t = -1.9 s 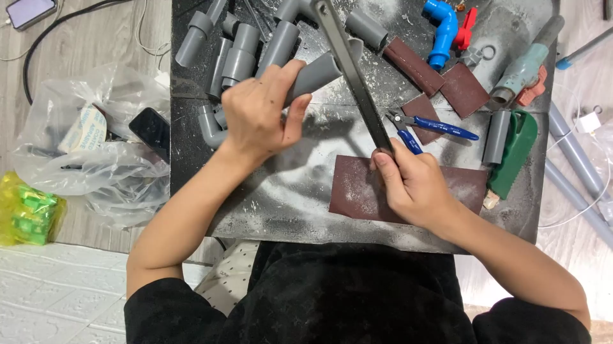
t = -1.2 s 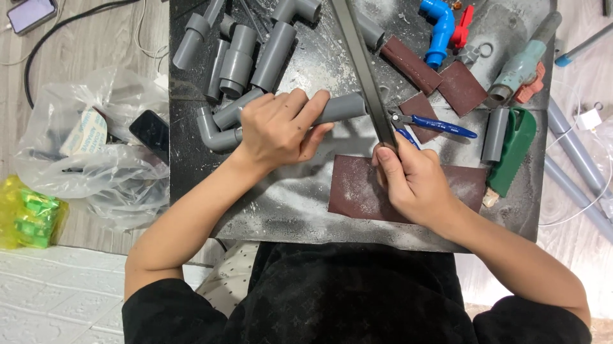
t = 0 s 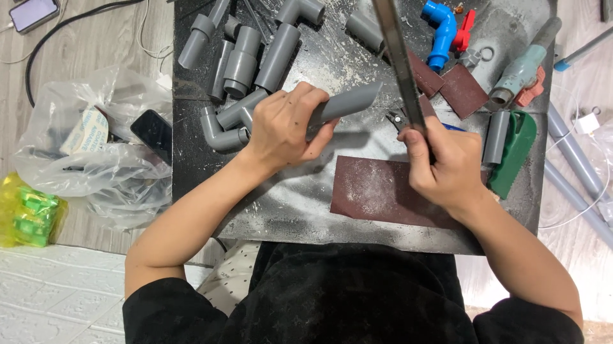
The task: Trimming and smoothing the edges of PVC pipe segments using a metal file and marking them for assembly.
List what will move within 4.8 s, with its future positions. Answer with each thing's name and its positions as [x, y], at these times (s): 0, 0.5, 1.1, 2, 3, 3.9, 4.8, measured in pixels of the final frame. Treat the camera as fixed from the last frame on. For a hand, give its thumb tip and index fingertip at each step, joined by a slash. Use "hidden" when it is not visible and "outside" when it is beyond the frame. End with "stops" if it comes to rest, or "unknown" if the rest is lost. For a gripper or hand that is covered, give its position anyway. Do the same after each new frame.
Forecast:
long flat metal file with black handle: [408, 91] [425, 86] [418, 86] [379, 112] [379, 126] [378, 123] [383, 126]
left hand: [335, 124]/[327, 97] [347, 114]/[346, 89] [355, 121]/[341, 92] [352, 120]/[356, 100] [351, 121]/[355, 101] [349, 119]/[351, 99] [347, 116]/[351, 97]
right hand: [412, 130]/[405, 143] [424, 123]/[412, 135] [421, 119]/[420, 135] [400, 140]/[389, 105] [391, 160]/[380, 116] [390, 153]/[380, 111] [391, 147]/[381, 103]

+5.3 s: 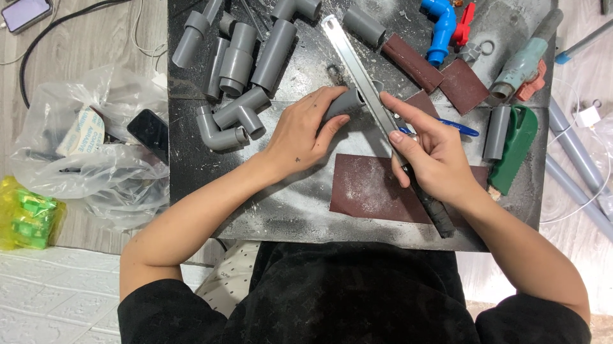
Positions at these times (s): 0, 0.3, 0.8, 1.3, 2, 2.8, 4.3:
long flat metal file with black handle: [387, 124] [381, 122] [379, 117] [381, 125] [379, 121] [380, 122] [419, 102]
right hand: [397, 136]/[383, 98] [396, 137]/[383, 99] [389, 142]/[380, 105] [387, 143]/[377, 101] [392, 143]/[383, 103] [391, 144]/[382, 104] [407, 133]/[434, 89]

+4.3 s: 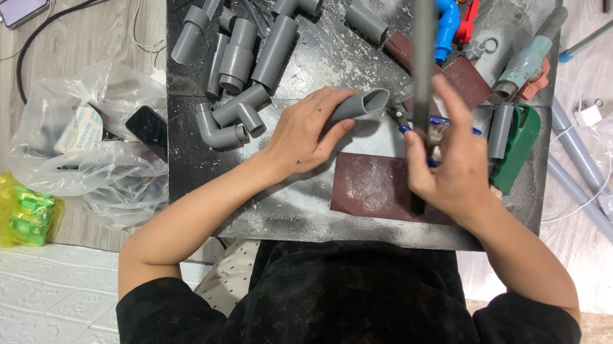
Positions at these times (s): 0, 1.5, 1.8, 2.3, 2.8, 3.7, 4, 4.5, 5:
gray PVC pipe with angled cut end: [347, 108] [346, 116] [344, 113] [349, 123] [336, 100] [324, 90] [323, 87] [337, 101] [327, 92]
long flat metal file with black handle: [421, 100] [373, 115] [372, 114] [387, 114] [374, 112] [369, 118] stops
left hand: [352, 121]/[355, 95] [355, 126]/[350, 98] [353, 124]/[350, 94] [360, 133]/[358, 104] [342, 110]/[337, 82] [334, 98]/[326, 69] [332, 96]/[324, 68] [340, 117]/[341, 86] [333, 103]/[332, 74]
right hand: [408, 131]/[437, 87] [394, 148]/[380, 116] [392, 150]/[380, 117] [397, 145]/[391, 110] [395, 147]/[387, 118] [390, 151]/[380, 119] stops

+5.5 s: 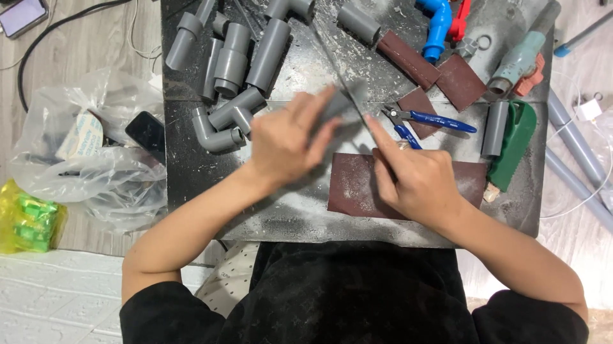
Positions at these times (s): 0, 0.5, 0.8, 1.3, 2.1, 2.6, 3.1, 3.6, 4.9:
gray PVC pipe with angled cut end: [330, 109] [329, 108] [323, 96] [320, 94] [336, 115] [310, 88] [328, 104] [317, 95] [330, 107]
long flat metal file with black handle: [362, 117] [381, 109] [387, 101] [362, 117] [365, 118] [359, 118] [371, 107] [360, 118] [363, 119]
left hand: [333, 124]/[334, 86] [335, 119]/[333, 91] [330, 107]/[324, 78] [327, 104]/[319, 77] [346, 128]/[339, 100] [316, 96]/[309, 67] [333, 116]/[329, 85] [327, 106]/[317, 76] [336, 120]/[331, 91]
right hand: [381, 155]/[370, 122] [393, 142]/[387, 106] [397, 136]/[393, 106] [386, 149]/[370, 121] [386, 150]/[372, 122] [382, 152]/[367, 125] [388, 144]/[382, 121] [382, 152]/[371, 128] [386, 150]/[372, 126]

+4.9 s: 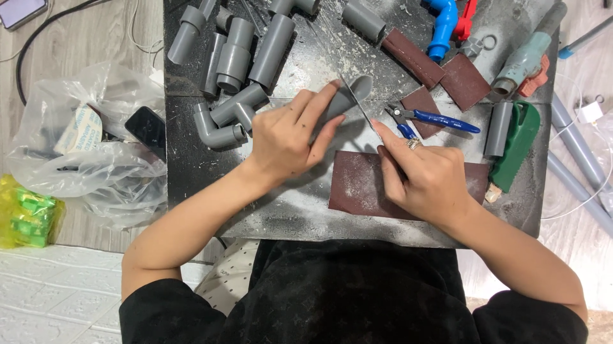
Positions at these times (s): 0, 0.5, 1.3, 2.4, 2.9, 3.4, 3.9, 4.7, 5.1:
gray PVC pipe with angled cut end: [335, 105] [313, 83] [333, 100] [324, 101] [324, 99] [324, 99] [325, 99] [321, 99] [319, 101]
long flat metal file with black handle: [368, 118] [361, 118] [396, 97] [360, 124] [362, 126] [361, 126] [362, 126] [359, 127] [358, 129]
left hand: [340, 119]/[336, 89] [320, 91]/[312, 62] [339, 114]/[337, 79] [339, 112]/[333, 87] [332, 107]/[328, 87] [333, 107]/[329, 84] [335, 106]/[329, 86] [331, 107]/[323, 97] [328, 112]/[320, 100]
right hand: [390, 149]/[377, 126] [388, 154]/[373, 129] [406, 134]/[396, 118] [380, 159]/[368, 138] [383, 159]/[368, 136] [384, 160]/[369, 137] [385, 161]/[370, 136] [385, 161]/[368, 139] [385, 163]/[368, 142]

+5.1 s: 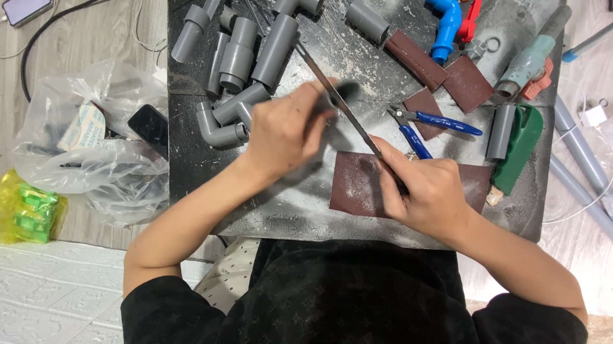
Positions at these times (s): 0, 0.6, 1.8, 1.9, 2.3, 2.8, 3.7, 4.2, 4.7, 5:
gray PVC pipe with angled cut end: [322, 101] [316, 96] [316, 87] [316, 87] [324, 97] [331, 103] [337, 110] [321, 88] [326, 94] [327, 94]
long flat metal file with black handle: [360, 130] [359, 131] [363, 125] [362, 125] [362, 124] [364, 125] [367, 125] [382, 114] [370, 114] [369, 117]
left hand: [330, 112]/[322, 100] [322, 103]/[317, 92] [323, 98]/[320, 77] [322, 97]/[319, 76] [330, 105]/[325, 87] [330, 105]/[336, 103] [337, 122]/[339, 98] [323, 102]/[327, 69] [328, 107]/[333, 77] [328, 107]/[328, 80]
right hand: [386, 164]/[370, 143] [384, 164]/[367, 145] [385, 159]/[371, 138] [385, 160]/[371, 139] [385, 157]/[369, 136] [386, 157]/[374, 137] [381, 154]/[365, 136] [393, 165]/[389, 140] [389, 146]/[391, 147] [390, 145]/[389, 145]

